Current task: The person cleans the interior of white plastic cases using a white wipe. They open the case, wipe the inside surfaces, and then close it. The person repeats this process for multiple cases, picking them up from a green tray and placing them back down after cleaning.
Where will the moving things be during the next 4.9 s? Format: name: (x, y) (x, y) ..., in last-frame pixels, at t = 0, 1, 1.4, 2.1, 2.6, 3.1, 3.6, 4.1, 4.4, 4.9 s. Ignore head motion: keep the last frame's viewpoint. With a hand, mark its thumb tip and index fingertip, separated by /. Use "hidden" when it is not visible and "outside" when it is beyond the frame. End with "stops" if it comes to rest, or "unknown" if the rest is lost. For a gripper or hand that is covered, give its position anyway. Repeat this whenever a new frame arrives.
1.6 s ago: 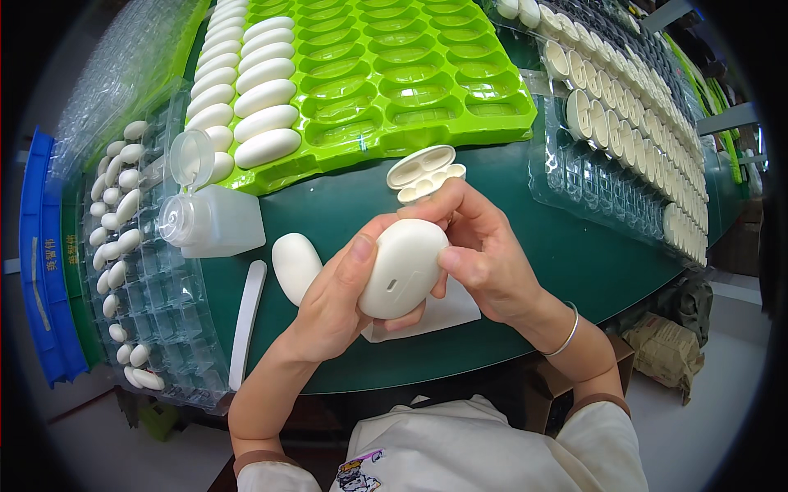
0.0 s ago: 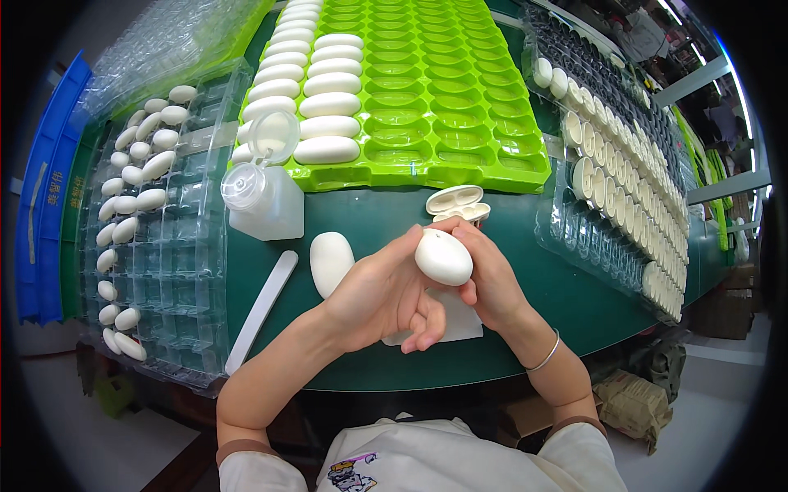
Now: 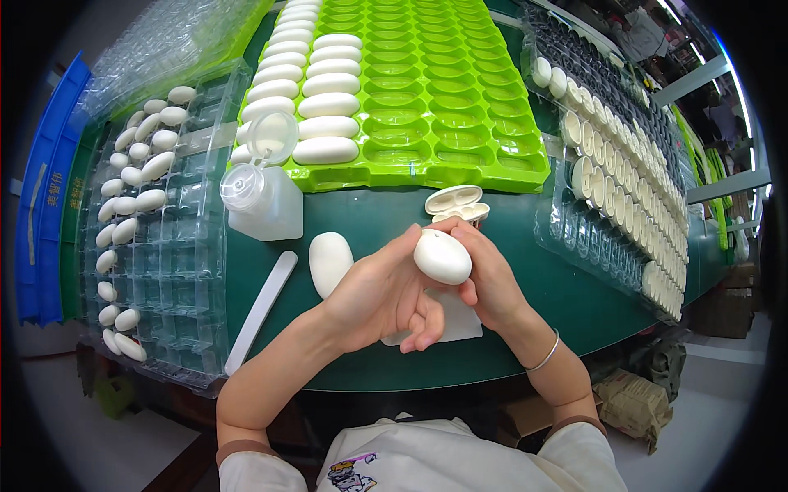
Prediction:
closed white earbud case: (442, 257) (432, 247) (431, 208) (341, 31) stops
white case bottom shell: hidden hidden hidden (676, 279) (662, 282) (491, 262) (426, 272) (443, 269) (463, 272) (461, 273)
left hand: (406, 223)/(466, 256) (436, 266)/(431, 186) (411, 252)/(393, 177) (417, 277)/(438, 218) (418, 272)/(446, 226) (456, 295)/(418, 173) (354, 220)/(387, 254) (383, 218)/(402, 241) (431, 278)/(448, 236) (455, 300)/(445, 226)
right hand: (457, 229)/(425, 239) (438, 271)/(443, 218) (449, 228)/(453, 188) (375, 38)/(383, 23) (650, 284)/(658, 288) (482, 254)/(474, 258) (450, 299)/(450, 270) (461, 313)/(463, 281) (445, 315)/(458, 278) (449, 307)/(451, 274)

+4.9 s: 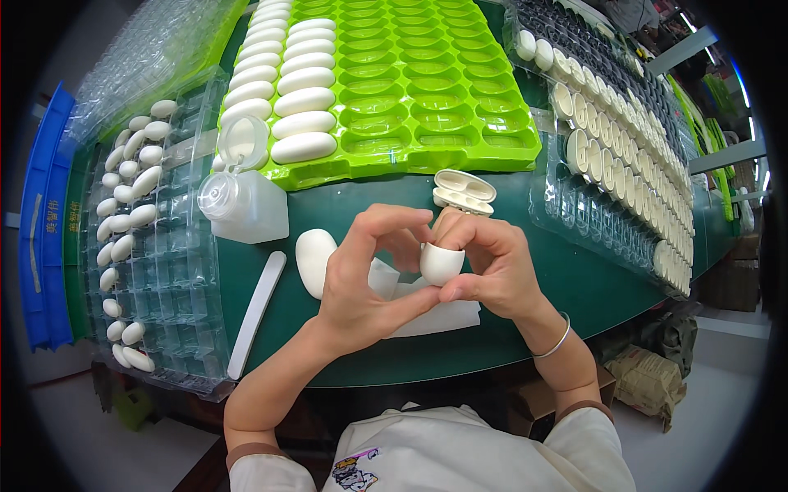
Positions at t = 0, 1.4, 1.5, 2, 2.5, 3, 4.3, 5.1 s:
white case bottom shell: (441, 263) (419, 259) (410, 252) (446, 255) (465, 239) (457, 233) (434, 209) (473, 229)
white hinged lid with earbud insert: (122, 247) (122, 247) (122, 247) (122, 247) (122, 247) (122, 247) (121, 250) (367, 215)
left hand: (444, 290)/(423, 214) (429, 293)/(382, 196) (411, 280)/(367, 185) (424, 267)/(441, 227) (450, 285)/(447, 244) (443, 279)/(446, 252) (124, 256)/(120, 236) (359, 242)/(330, 154)
right hand: (436, 298)/(437, 263) (427, 299)/(423, 248) (429, 301)/(433, 247) (428, 301)/(444, 255) (470, 231)/(465, 234) (503, 181)/(462, 220) (491, 170)/(438, 179) (482, 181)/(438, 208)

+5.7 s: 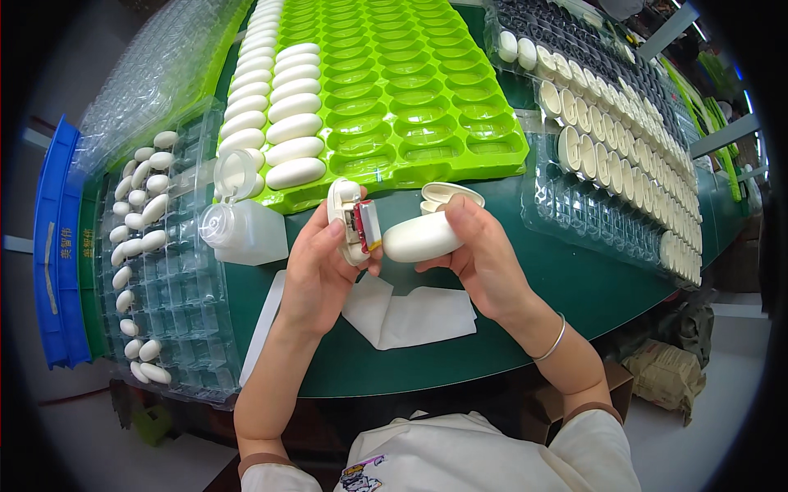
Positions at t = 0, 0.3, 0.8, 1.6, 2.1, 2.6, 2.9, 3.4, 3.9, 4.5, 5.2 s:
white case bottom shell: (422, 237) (429, 213) (451, 239) (449, 275) (445, 261) hidden hidden hidden (482, 265) (470, 266) (442, 278)
white hinged lid with earbud insert: (351, 223) (353, 233) (363, 247) (378, 261) (376, 258) (365, 271) (395, 266) (435, 234) (427, 225) (410, 218) (372, 271)
white wipe: (408, 315) (408, 315) (408, 315) (408, 315) (408, 315) (408, 315) (408, 315) (408, 315) (430, 327) (336, 245) (377, 266)
left hand: (334, 219)/(360, 193) (356, 238)/(371, 205) (378, 249)/(389, 211) (387, 270)/(410, 260) (401, 279)/(383, 236) (320, 263)/(393, 236) (336, 269)/(367, 220) (386, 280)/(362, 287) (408, 344)/(415, 329) (333, 242)/(335, 229) (385, 276)/(372, 267)
right hand: (452, 204)/(429, 210) (442, 218)/(437, 193) (440, 227)/(439, 194) (413, 257)/(413, 265) (403, 278)/(416, 252) (405, 300)/(418, 259) (405, 300)/(417, 259) (436, 275)/(448, 216) (435, 278)/(450, 235) (422, 270)/(440, 235) (404, 310)/(406, 277)

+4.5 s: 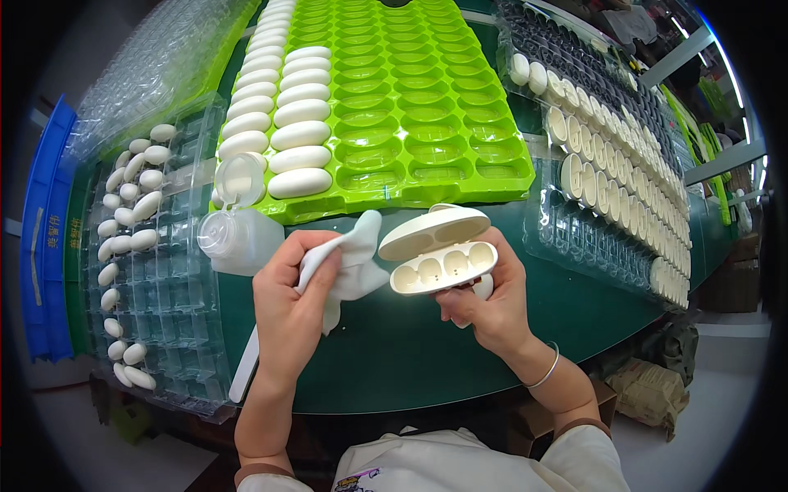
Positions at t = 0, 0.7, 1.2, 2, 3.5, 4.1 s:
white case bottom shell: (478, 293) (448, 302) (463, 293) (461, 294) hidden (463, 300)
white hinged lid with earbud insert: (440, 251) (407, 292) (410, 286) (407, 290) (435, 286) (410, 275)
white wipe: (343, 264) (387, 289) (363, 286) (324, 289) (390, 309) (387, 304)
left hand: (339, 260)/(341, 247) (393, 299)/(380, 289) (367, 298)/(359, 268) (316, 295)/(323, 286) (415, 322)/(406, 303) (385, 304)/(390, 292)
right hand: (431, 294)/(449, 260) (408, 333)/(411, 299) (423, 321)/(425, 284) (424, 322)/(421, 284) (429, 307)/(448, 280) (423, 295)/(432, 276)

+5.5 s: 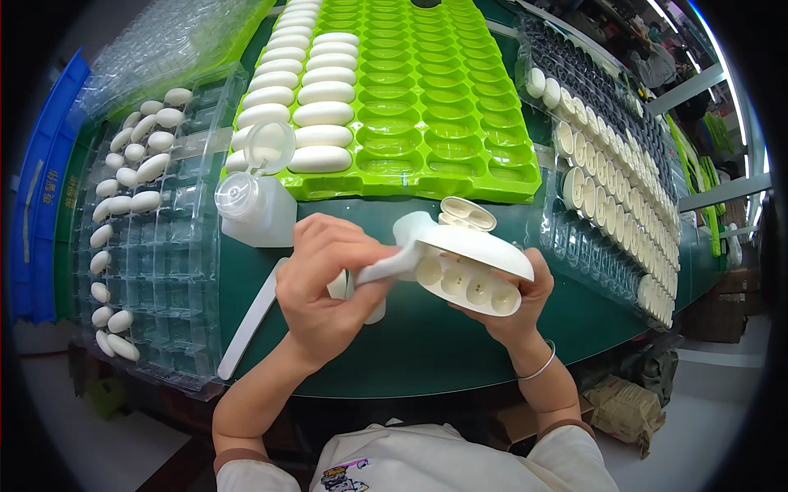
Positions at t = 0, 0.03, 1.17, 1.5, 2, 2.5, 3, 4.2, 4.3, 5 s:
white case bottom shell: hidden hidden hidden hidden hidden hidden (483, 285) (468, 263) (459, 270) (458, 265)
white hinged lid with earbud insert: (473, 268) (472, 268) (488, 264) (483, 279) (468, 273) (487, 265) (432, 266) (426, 242) (415, 252) (411, 249)
white wipe: (394, 258) (394, 261) (401, 283) (399, 269) (420, 267) (385, 293) (403, 288) (404, 321) stops
left hand: (386, 274)/(397, 251) (389, 279)/(402, 256) (406, 293)/(399, 279) (407, 294)/(396, 282) (413, 297)/(428, 278) (374, 289)/(384, 275) (409, 289)/(405, 273) (401, 252)/(409, 214) (394, 246)/(400, 211) (410, 267)/(405, 215)
right hand: (444, 301)/(483, 267) (443, 301)/(482, 268) (461, 314)/(481, 254) (456, 324)/(483, 257) (443, 312)/(466, 267) (459, 311)/(492, 253) (435, 299)/(447, 273) (428, 270)/(435, 249) (419, 280)/(429, 257) (419, 276)/(432, 251)

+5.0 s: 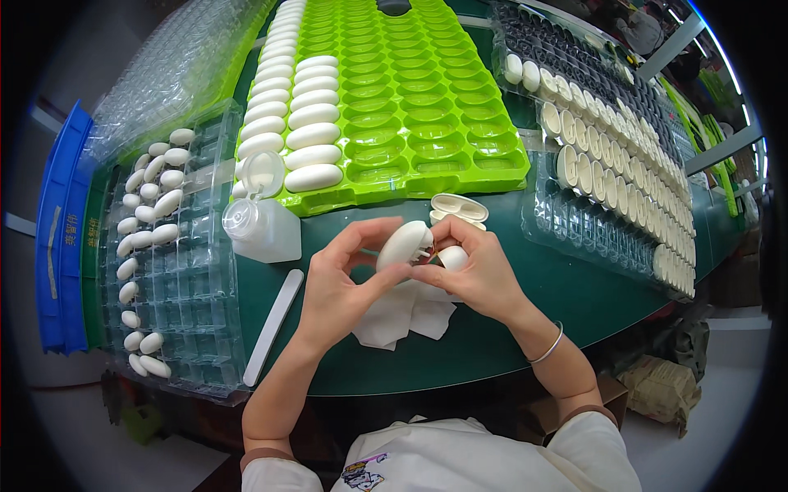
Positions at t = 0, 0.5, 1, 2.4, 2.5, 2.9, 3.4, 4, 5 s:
white case bottom shell: (452, 258) (450, 271) (427, 248) (447, 302) (444, 302) (444, 302) (421, 277) (426, 270) (427, 291)
white hinged lid with earbud insert: (404, 248) (416, 261) (393, 252) (415, 307) (413, 306) (413, 306) (405, 274) (408, 271) (426, 298)
left hand: (403, 264)/(394, 218) (422, 282)/(417, 245) (406, 276)/(397, 236) (406, 331)/(411, 330) (407, 331)/(411, 331) (411, 325)/(410, 328) (401, 280)/(409, 227) (392, 272)/(393, 224) (420, 328)/(383, 243)
right hand: (415, 273)/(425, 248) (457, 215)/(434, 238) (420, 279)/(426, 233) (444, 301)/(453, 313) (445, 300)/(456, 315) (440, 308)/(449, 316) (421, 335)/(426, 246) (425, 284)/(420, 247) (432, 325)/(456, 272)

